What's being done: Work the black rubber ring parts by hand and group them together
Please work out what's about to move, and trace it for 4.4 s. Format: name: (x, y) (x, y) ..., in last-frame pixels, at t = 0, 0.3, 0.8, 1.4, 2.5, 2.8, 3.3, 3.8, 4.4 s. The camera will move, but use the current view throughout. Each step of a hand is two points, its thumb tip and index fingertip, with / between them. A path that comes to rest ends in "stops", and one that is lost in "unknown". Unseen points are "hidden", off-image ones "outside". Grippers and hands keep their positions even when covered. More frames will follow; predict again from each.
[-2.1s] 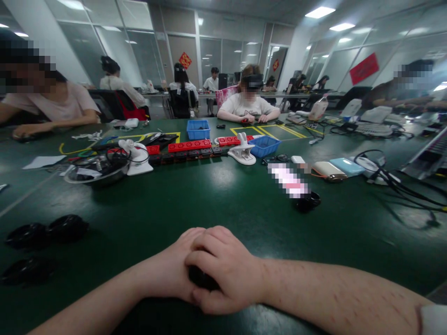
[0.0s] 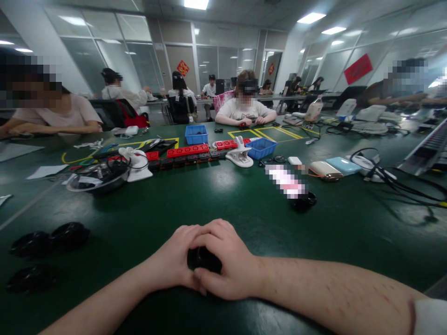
left hand: (207, 287)/(214, 240) (208, 265)/(207, 250) (198, 274)/(211, 252) (202, 268)/(211, 255) (197, 271)/(220, 243) (210, 273)/(211, 243) (195, 271)/(215, 248) (208, 264)/(210, 252) (197, 277)/(213, 248)
right hand: (196, 275)/(191, 251) (195, 269)/(195, 254) (202, 274)/(189, 268) (203, 271)/(191, 267) (208, 271)/(191, 268) (190, 277)/(193, 249) (206, 274)/(190, 269) (193, 272)/(193, 254) (204, 279)/(186, 278)

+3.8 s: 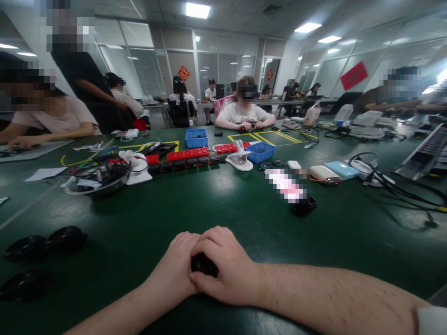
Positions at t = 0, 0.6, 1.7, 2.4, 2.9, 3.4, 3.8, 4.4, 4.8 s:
black rubber ring part: (204, 265) (200, 274) (202, 264) (198, 264) (204, 260) (198, 265) (202, 262) (198, 264) (201, 262)
left hand: (208, 270)/(209, 257) (197, 284)/(213, 253) (202, 274)/(209, 227) (197, 274)/(217, 235) (204, 271)/(204, 255) (197, 277)/(202, 263) (201, 270)/(202, 252) (192, 276)/(213, 230) (203, 276)/(210, 231)
right hand: (192, 278)/(192, 260) (203, 285)/(186, 284) (198, 276)/(186, 263) (206, 275)/(189, 273) (195, 272)/(194, 250) (204, 276)/(188, 277) (192, 283)/(187, 252) (202, 275)/(187, 270) (193, 277)/(186, 251)

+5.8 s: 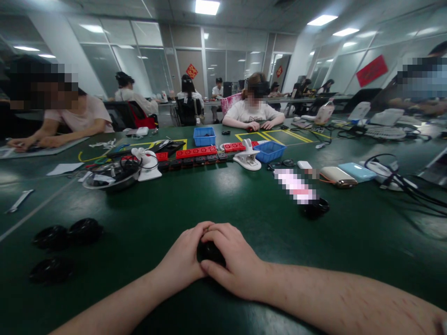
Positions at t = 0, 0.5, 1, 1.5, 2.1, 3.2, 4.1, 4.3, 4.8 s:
black rubber ring part: (210, 253) (209, 263) (212, 257) (209, 267) (213, 260) (211, 260) (211, 260) (210, 265) (214, 260)
left hand: (214, 260)/(219, 231) (203, 272)/(218, 217) (215, 270)/(215, 251) (205, 273)/(217, 256) (213, 270)/(214, 256) (208, 274)/(216, 256) (211, 272)/(210, 259) (206, 277)/(217, 261) (216, 271)/(216, 251)
right hand: (206, 265)/(201, 245) (216, 274)/(202, 277) (201, 277)/(205, 250) (216, 277)/(203, 282) (204, 272)/(204, 259) (209, 269)/(202, 257) (207, 270)/(203, 257) (211, 274)/(200, 265) (204, 273)/(204, 255)

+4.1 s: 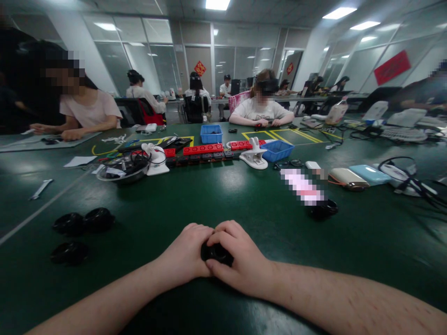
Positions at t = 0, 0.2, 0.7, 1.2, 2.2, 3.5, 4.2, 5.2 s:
black rubber ring part: (217, 253) (215, 258) (219, 254) (212, 263) (214, 259) (208, 271) (211, 262) (215, 275)
left hand: (215, 265)/(215, 252) (211, 270)/(222, 255) (220, 265)/(221, 245) (204, 270)/(223, 251) (209, 269)/(230, 230) (207, 285)/(221, 240) (213, 277)/(205, 259) (220, 303)/(212, 268)
right hand: (212, 262)/(209, 250) (217, 266)/(206, 257) (209, 265)/(210, 248) (219, 275)/(199, 268) (218, 271)/(202, 260) (214, 281)/(195, 269) (209, 273)/(208, 254) (209, 293)/(205, 264)

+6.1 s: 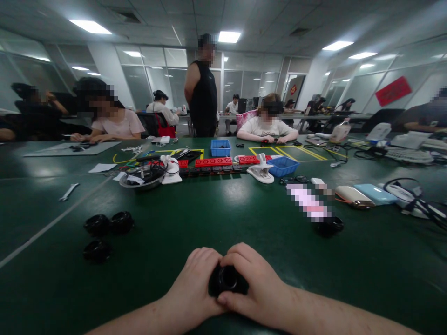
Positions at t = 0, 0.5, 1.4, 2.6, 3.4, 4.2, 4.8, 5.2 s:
black rubber ring part: (228, 281) (227, 288) (228, 289) (225, 291) (227, 283) (230, 277) (227, 285) (229, 282)
left hand: (233, 299)/(223, 276) (222, 311)/(236, 268) (235, 328)/(234, 271) (217, 307)/(226, 291) (224, 300)/(227, 280) (227, 294)/(231, 260) (222, 300)/(224, 282) (233, 325)/(229, 267)
right hand: (222, 300)/(220, 269) (236, 306)/(215, 284) (219, 331)/(215, 270) (232, 304)/(213, 291) (223, 300)/(218, 277) (231, 292)/(219, 261) (238, 300)/(218, 293) (222, 302)/(220, 258)

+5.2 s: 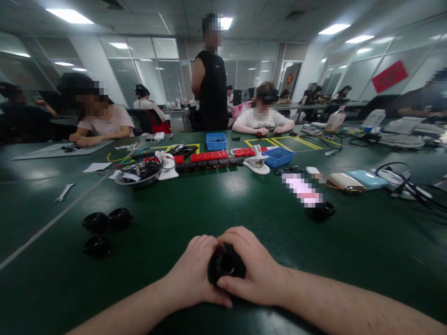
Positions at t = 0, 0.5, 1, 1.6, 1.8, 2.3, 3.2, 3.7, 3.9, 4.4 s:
black rubber ring part: (226, 266) (226, 278) (225, 282) (225, 271) (226, 274) (227, 269) (226, 276) (226, 276) (226, 278) (229, 274)
left hand: (231, 304)/(226, 254) (219, 296)/(222, 278) (217, 302)/(230, 278) (222, 285)/(222, 269) (223, 288)/(227, 274) (234, 304)/(223, 255) (226, 292)/(232, 270) (226, 289)/(226, 273) (226, 293)/(221, 277) (236, 324)/(233, 252)
right hand: (219, 283)/(216, 245) (227, 292)/(215, 282) (230, 296)/(212, 291) (221, 285)/(218, 262) (230, 287)/(216, 274) (227, 288)/(216, 255) (233, 286)/(213, 275) (226, 284)/(218, 275) (236, 292)/(220, 292) (223, 282)/(219, 251)

